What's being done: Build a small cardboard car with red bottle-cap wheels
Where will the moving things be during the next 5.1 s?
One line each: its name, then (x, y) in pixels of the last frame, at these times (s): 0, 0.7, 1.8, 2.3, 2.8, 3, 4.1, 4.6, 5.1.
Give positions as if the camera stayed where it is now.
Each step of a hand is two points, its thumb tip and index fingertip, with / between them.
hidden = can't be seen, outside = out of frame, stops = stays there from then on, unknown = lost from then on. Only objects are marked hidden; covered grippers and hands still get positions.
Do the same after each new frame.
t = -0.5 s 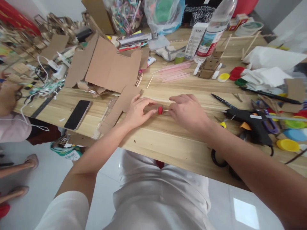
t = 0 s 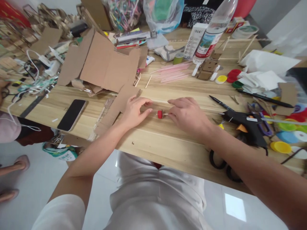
cardboard axle assembly with red bottle-cap wheels: (164, 114) (169, 107) (171, 107) (191, 119) (189, 124) (189, 125) (176, 112) (173, 115) (178, 116)
black hot glue gun: (248, 125) (248, 125) (248, 125) (248, 125) (248, 125) (248, 125) (250, 122) outside (278, 137)
left hand: (149, 109)/(151, 105) (156, 107)/(161, 105) (167, 106)/(168, 111) (187, 118)/(179, 125) (182, 121)/(178, 127) (181, 120)/(177, 128) (174, 110)/(170, 116) (171, 112)/(167, 119) (175, 113)/(170, 120)
right hand: (168, 112)/(166, 117) (178, 102)/(170, 101) (269, 137)/(253, 135) (204, 126)/(200, 116) (198, 128)/(187, 122) (197, 128)/(185, 124) (241, 127)/(249, 131) (272, 124)/(284, 127) (285, 146)/(225, 148)

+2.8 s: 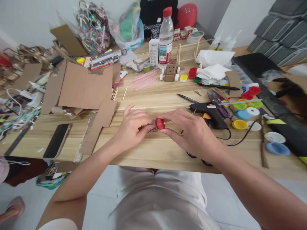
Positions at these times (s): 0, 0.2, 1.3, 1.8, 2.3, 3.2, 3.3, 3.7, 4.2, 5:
cardboard axle assembly with red bottle-cap wheels: (157, 125) (157, 125) (148, 116) (146, 119) (148, 119) (148, 121) (148, 121) (147, 120) (148, 121) (149, 122)
black hot glue gun: (209, 111) (209, 111) (209, 110) (243, 94) (197, 122) (194, 132) (194, 131) (193, 132) (197, 132) (201, 135)
left hand: (152, 123)/(151, 129) (151, 123)/(151, 130) (145, 115)/(144, 120) (143, 117)/(142, 124) (143, 118)/(143, 124) (140, 119)/(142, 124) (140, 118)/(143, 124) (139, 118)/(141, 125) (142, 120)/(142, 125) (142, 119)/(144, 126)
right hand: (163, 126)/(153, 124) (162, 127)/(152, 126) (205, 115)/(212, 117) (219, 109)/(227, 109) (197, 128)/(181, 139) (188, 139)/(180, 147) (187, 139)/(179, 145) (188, 140)/(178, 147) (194, 140)/(185, 150) (194, 144)/(185, 153)

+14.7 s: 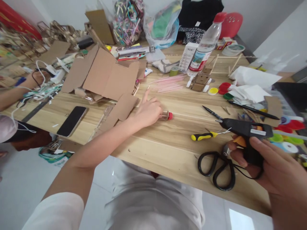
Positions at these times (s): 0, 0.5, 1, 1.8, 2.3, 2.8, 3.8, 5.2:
cardboard axle assembly with red bottle-cap wheels: (165, 116) (165, 108) (162, 108) (163, 109) (163, 109) (163, 109) (157, 107) (163, 107)
black hot glue gun: (249, 134) (239, 137) (228, 137) hidden hidden hidden hidden hidden
left hand: (160, 114)/(158, 118) (158, 106)/(161, 109) (149, 108)/(154, 100) (154, 110)/(157, 106) (153, 110)/(156, 107) (153, 110)/(158, 101) stops
right hand: (243, 136)/(234, 144) (233, 134)/(230, 148) (223, 129)/(241, 146) (171, 113)/(168, 111) (172, 113)/(169, 110) (171, 111)/(169, 111) (158, 108)/(156, 110) (163, 107)/(160, 103)

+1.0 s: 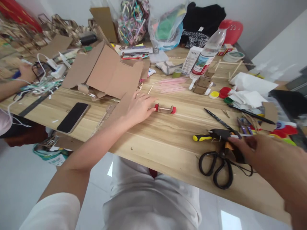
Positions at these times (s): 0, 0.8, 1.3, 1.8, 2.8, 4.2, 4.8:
cardboard axle assembly with red bottle-cap wheels: (165, 109) (166, 110) (165, 109) (166, 109) (159, 108) (165, 108) (172, 107)
left hand: (152, 108)/(158, 100) (156, 110)/(160, 106) (156, 110)/(158, 107) (156, 110)/(161, 101) (156, 110)/(162, 100) (157, 111)/(160, 99) (166, 105)/(169, 112)
right hand: (223, 131)/(241, 148) (174, 114)/(170, 112) (174, 113)/(171, 111) (174, 112)/(171, 112) (160, 108)/(159, 110) (165, 108)/(163, 104) (175, 109)/(171, 105)

